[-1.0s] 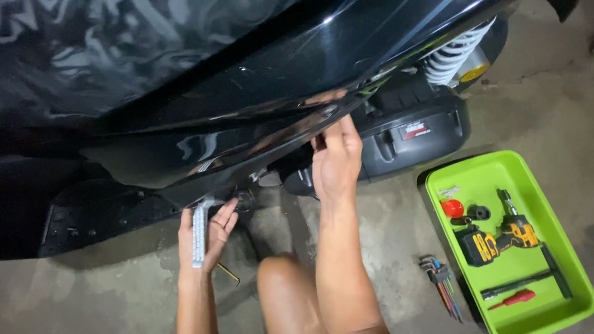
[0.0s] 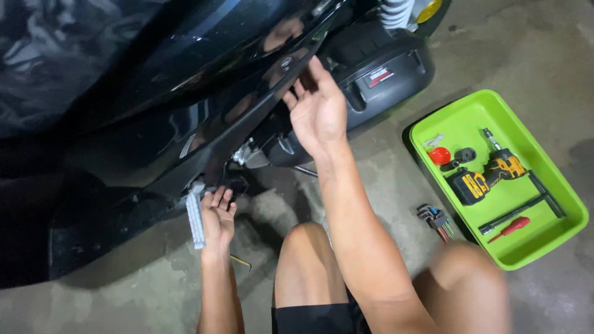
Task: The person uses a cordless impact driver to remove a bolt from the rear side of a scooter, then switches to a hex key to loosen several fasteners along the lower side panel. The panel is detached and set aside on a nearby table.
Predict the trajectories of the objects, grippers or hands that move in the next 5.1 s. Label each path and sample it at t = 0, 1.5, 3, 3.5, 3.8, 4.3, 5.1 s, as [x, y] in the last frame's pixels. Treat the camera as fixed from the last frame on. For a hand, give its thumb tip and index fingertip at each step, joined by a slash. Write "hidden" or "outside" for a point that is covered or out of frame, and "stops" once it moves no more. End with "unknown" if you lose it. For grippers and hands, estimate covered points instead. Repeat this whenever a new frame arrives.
glossy black scooter side panel: [223, 116] [255, 96] [193, 134] [195, 134] [207, 129] [203, 134] [202, 187]
left hand: [207, 194]/[213, 191] [268, 128]/[261, 91] [189, 200]/[224, 180] [181, 192]/[214, 175] [194, 193]/[214, 185] [187, 207]/[207, 188] [176, 226]/[179, 211]
right hand: [317, 64]/[298, 53] [289, 84]/[281, 53] [260, 121]/[239, 103] [266, 119]/[244, 110] [269, 121]/[254, 112] [262, 121]/[256, 119] [280, 173]/[266, 144]

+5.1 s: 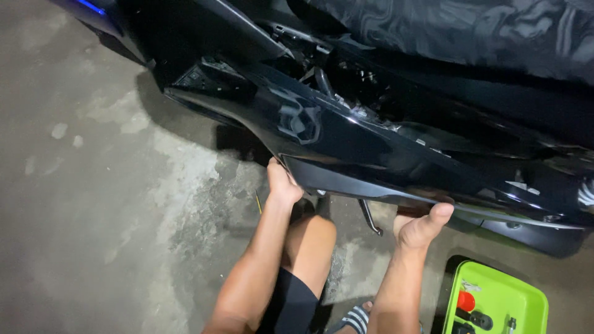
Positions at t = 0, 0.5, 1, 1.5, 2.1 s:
glossy black scooter side panel: [348, 153] [345, 222] [344, 284] outside hidden
left hand: [281, 152]/[296, 146] [235, 187]/[247, 180] [170, 264]/[207, 243] outside unknown
right hand: [448, 210]/[438, 179] [464, 273]/[442, 214] outside/[466, 281] unknown

